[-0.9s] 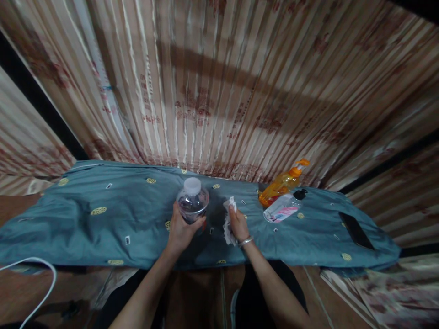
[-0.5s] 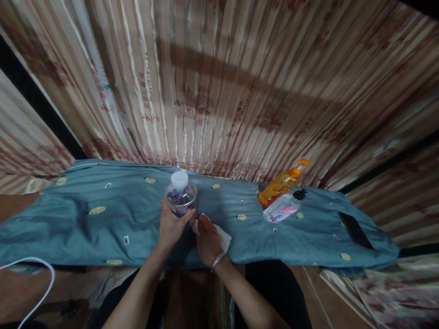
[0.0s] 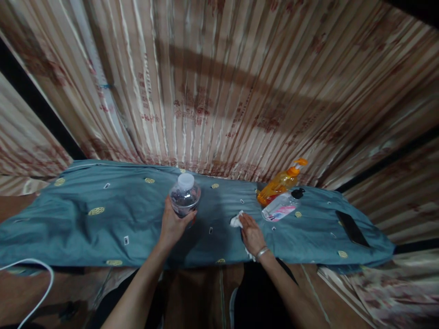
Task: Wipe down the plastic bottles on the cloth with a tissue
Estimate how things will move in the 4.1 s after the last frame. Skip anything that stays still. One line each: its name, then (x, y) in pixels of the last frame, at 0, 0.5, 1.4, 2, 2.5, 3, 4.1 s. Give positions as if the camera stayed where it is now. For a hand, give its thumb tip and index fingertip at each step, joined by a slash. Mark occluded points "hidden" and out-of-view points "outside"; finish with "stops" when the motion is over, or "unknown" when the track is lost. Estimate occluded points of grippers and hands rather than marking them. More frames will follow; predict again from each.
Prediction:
white tissue: (240, 227) (212, 242) (220, 216) (226, 204) (224, 207) (224, 207) (251, 225)
left hand: (193, 210)/(176, 195) (193, 206)/(175, 192) (194, 212)/(173, 191) (196, 213)/(177, 193) (195, 217)/(177, 197) (189, 209)/(181, 201) (188, 210)/(182, 205)
right hand: (242, 228)/(233, 217) (197, 246)/(190, 230) (216, 228)/(217, 212) (218, 218)/(221, 203) (227, 245)/(226, 231) (291, 266)/(283, 256) (252, 227)/(245, 215)

